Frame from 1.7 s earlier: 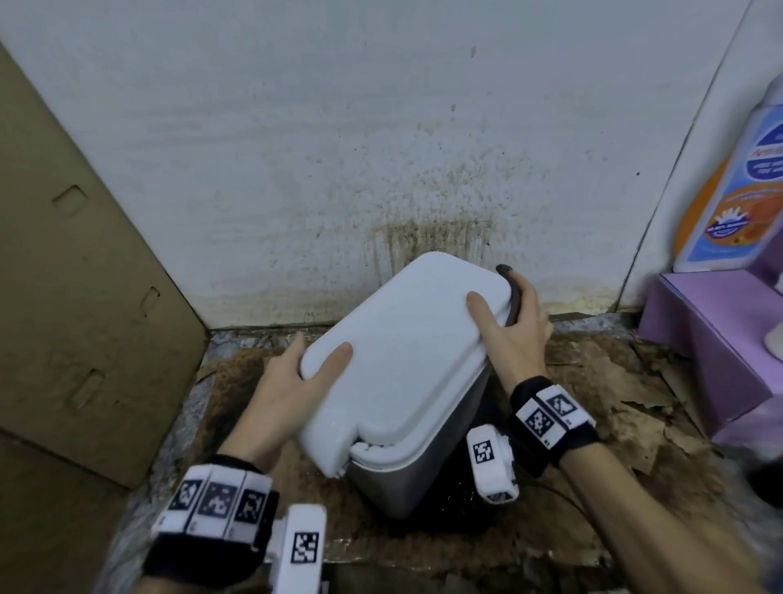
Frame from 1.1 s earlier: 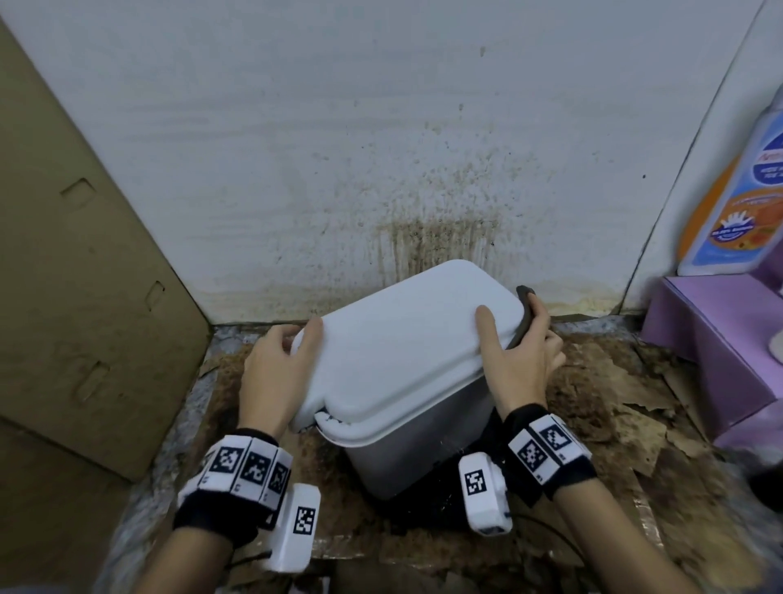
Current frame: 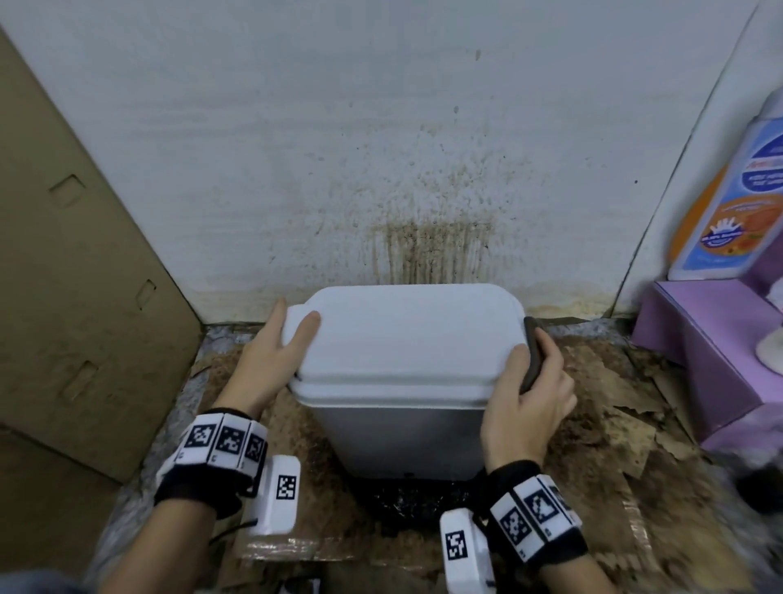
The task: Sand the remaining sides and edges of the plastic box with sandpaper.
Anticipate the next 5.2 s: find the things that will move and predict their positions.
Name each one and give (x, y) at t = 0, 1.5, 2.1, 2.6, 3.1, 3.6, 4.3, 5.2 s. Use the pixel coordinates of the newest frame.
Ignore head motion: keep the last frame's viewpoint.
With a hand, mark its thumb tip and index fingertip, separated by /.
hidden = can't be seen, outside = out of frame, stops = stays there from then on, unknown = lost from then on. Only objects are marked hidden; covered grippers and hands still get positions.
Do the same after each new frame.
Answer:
grey plastic box with white lid: (410, 374) (413, 377) (417, 381) (368, 372) (320, 364) (328, 359) (322, 353) (313, 354)
dark brown sandpaper sheet: (531, 352) (438, 312) (517, 321) (474, 309) (440, 315) (377, 312) (432, 370) (416, 357)
left hand: (312, 307)/(280, 291) (319, 343)/(316, 303) (320, 335)/(310, 300) (408, 313)/(395, 277) (365, 300)/(353, 257) (346, 290)/(341, 246) (334, 288)/(333, 244) (317, 289)/(316, 247)
right hand: (522, 350)/(536, 330) (410, 330)/(418, 301) (508, 321)/(522, 290) (485, 306)/(470, 275) (450, 290)/(443, 278) (383, 311)/(388, 276) (441, 379)/(442, 353) (425, 354)/(424, 332)

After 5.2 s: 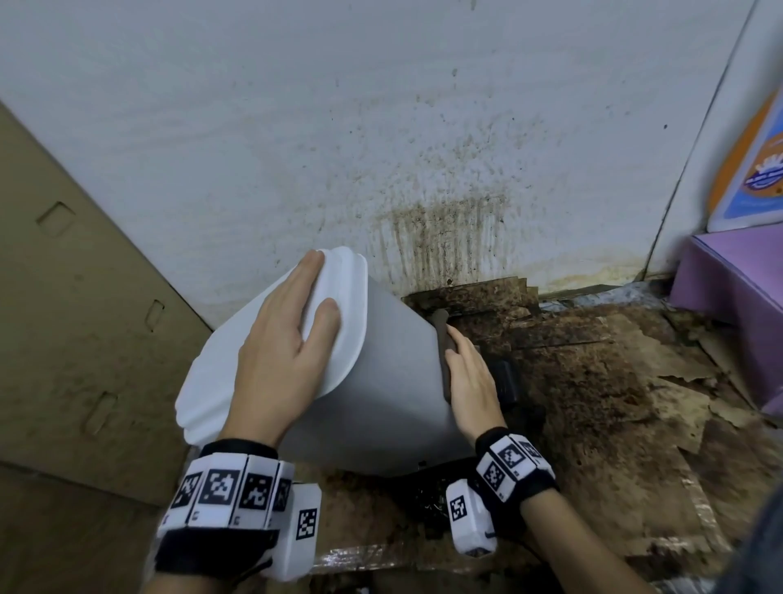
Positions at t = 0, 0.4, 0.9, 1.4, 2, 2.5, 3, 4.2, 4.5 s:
dark brown sandpaper sheet: (442, 353) (392, 322) (437, 355) (453, 370) (380, 313) (425, 335) (437, 343) (449, 365) (378, 346)
left hand: (325, 299)/(318, 250) (334, 300)/(326, 250) (350, 295)/(342, 244) (330, 293)/(325, 245) (332, 296)/(323, 246) (322, 298)/(314, 247) (337, 297)/(328, 247) (328, 297)/(323, 248) (324, 299)/(319, 248)
right hand: (451, 349)/(447, 324) (408, 317)/(399, 277) (453, 363)/(448, 327) (469, 380)/(463, 347) (389, 311)/(378, 270) (436, 335)/(431, 307) (445, 338)/(440, 312) (457, 371)/(462, 339) (380, 364)/(393, 309)

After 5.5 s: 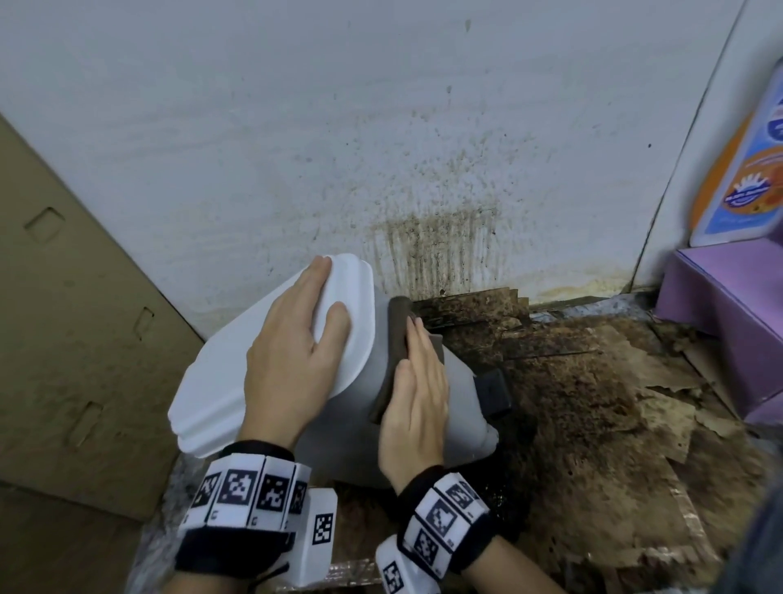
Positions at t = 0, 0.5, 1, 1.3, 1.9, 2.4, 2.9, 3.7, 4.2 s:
grey plastic box with white lid: (328, 380) (335, 379) (333, 382) (327, 380) (325, 381) (328, 385) (321, 389) (334, 386) (387, 389)
dark brown sandpaper sheet: (396, 352) (398, 331) (448, 368) (419, 350) (413, 352) (445, 374) (402, 342) (401, 290) (484, 296)
left hand: (335, 304)/(328, 253) (351, 307)/(339, 255) (335, 308)/(329, 258) (331, 310)/(325, 258) (330, 309)/(323, 258) (332, 309)/(326, 258) (333, 314)/(325, 258) (365, 310)/(372, 268) (323, 328)/(333, 294)
right hand: (411, 363)/(410, 317) (411, 327)/(408, 290) (458, 362)/(464, 340) (432, 345)/(438, 320) (417, 362)/(426, 325) (446, 369)/(452, 351) (413, 347)/(410, 316) (394, 299)/(404, 253) (476, 309)/(487, 264)

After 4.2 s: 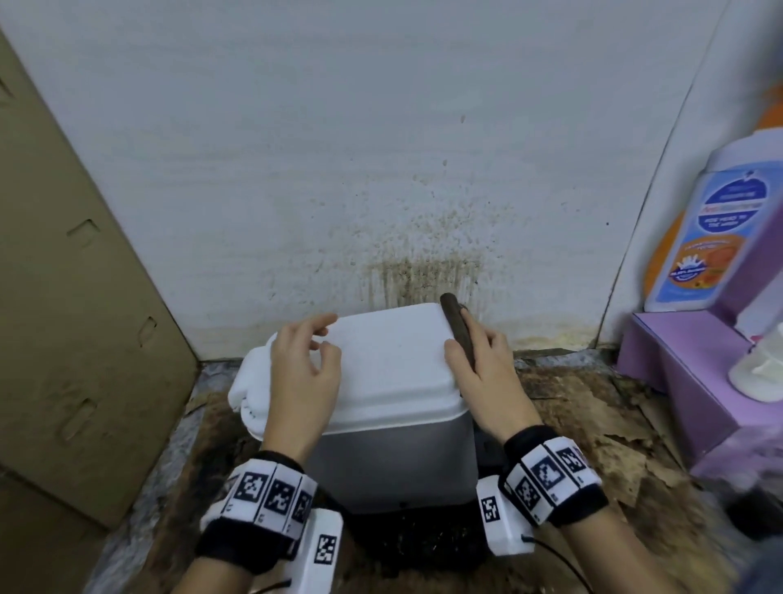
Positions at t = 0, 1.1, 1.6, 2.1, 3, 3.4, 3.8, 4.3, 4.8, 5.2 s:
grey plastic box with white lid: (371, 398) (406, 405) (407, 404) (408, 405) (409, 405) (407, 409) (403, 415) (407, 414) (409, 413) (409, 397)
dark brown sandpaper sheet: (458, 328) (517, 328) (435, 351) (379, 341) (502, 347) (522, 386) (509, 387) (483, 345) (496, 358) (489, 403)
left hand: (323, 341)/(335, 314) (317, 361)/(296, 340) (309, 365)/(290, 340) (309, 368)/(289, 342) (326, 364)/(293, 340) (336, 342)/(313, 309) (327, 341)/(272, 332) (383, 385)/(337, 400) (379, 391)/(345, 393) (371, 349)/(348, 344)
right hand: (450, 338)/(462, 304) (526, 349)/(514, 342) (402, 366)/(416, 326) (356, 366)/(361, 336) (495, 346)/(504, 318) (510, 392)/(537, 362) (497, 394)/(525, 364) (490, 349)/(481, 328) (489, 362)/(482, 335) (478, 406)/(494, 372)

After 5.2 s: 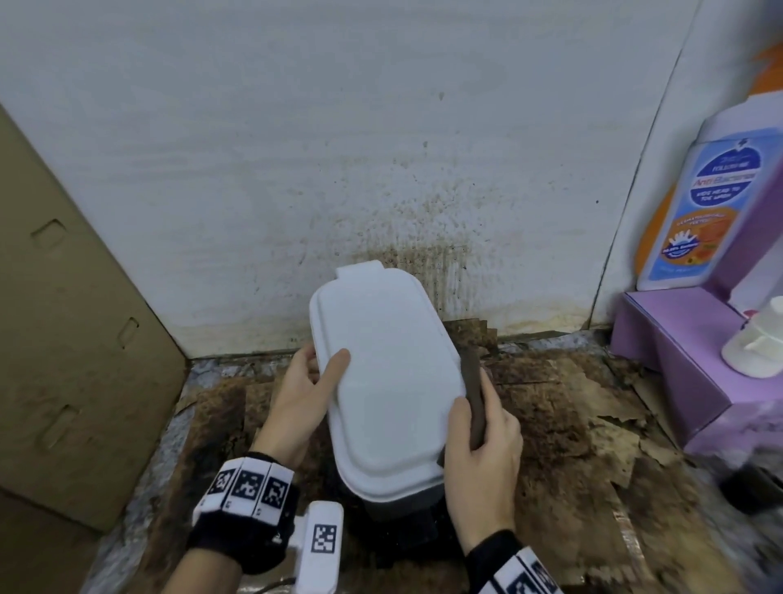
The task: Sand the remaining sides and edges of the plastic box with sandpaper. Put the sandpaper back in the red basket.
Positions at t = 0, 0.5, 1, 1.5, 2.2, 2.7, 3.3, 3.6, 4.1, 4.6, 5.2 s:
grey plastic box with white lid: (389, 392) (378, 390) (384, 388) (388, 387) (388, 404) stops
dark brown sandpaper sheet: (471, 396) (447, 379) (425, 338) (446, 358) (403, 362) (375, 405) (406, 410) (409, 411) (417, 408) (476, 382) outside
left hand: (348, 344)/(327, 339) (337, 345)/(342, 346) (345, 369)/(336, 355) (343, 364)/(348, 349) (335, 373)/(333, 358) (297, 359)/(329, 364) (377, 390)/(362, 349) (382, 387)/(360, 385) (374, 378)/(370, 381) (433, 342)/(422, 348) outside
right hand: (460, 399)/(477, 362) (438, 378)/(455, 347) (421, 330)/(417, 305) (434, 364)/(447, 326) (393, 394)/(380, 349) (376, 396)/(348, 426) (438, 384)/(443, 359) (451, 393)/(464, 402) (452, 394)/(460, 401) (523, 363)/(518, 384) outside

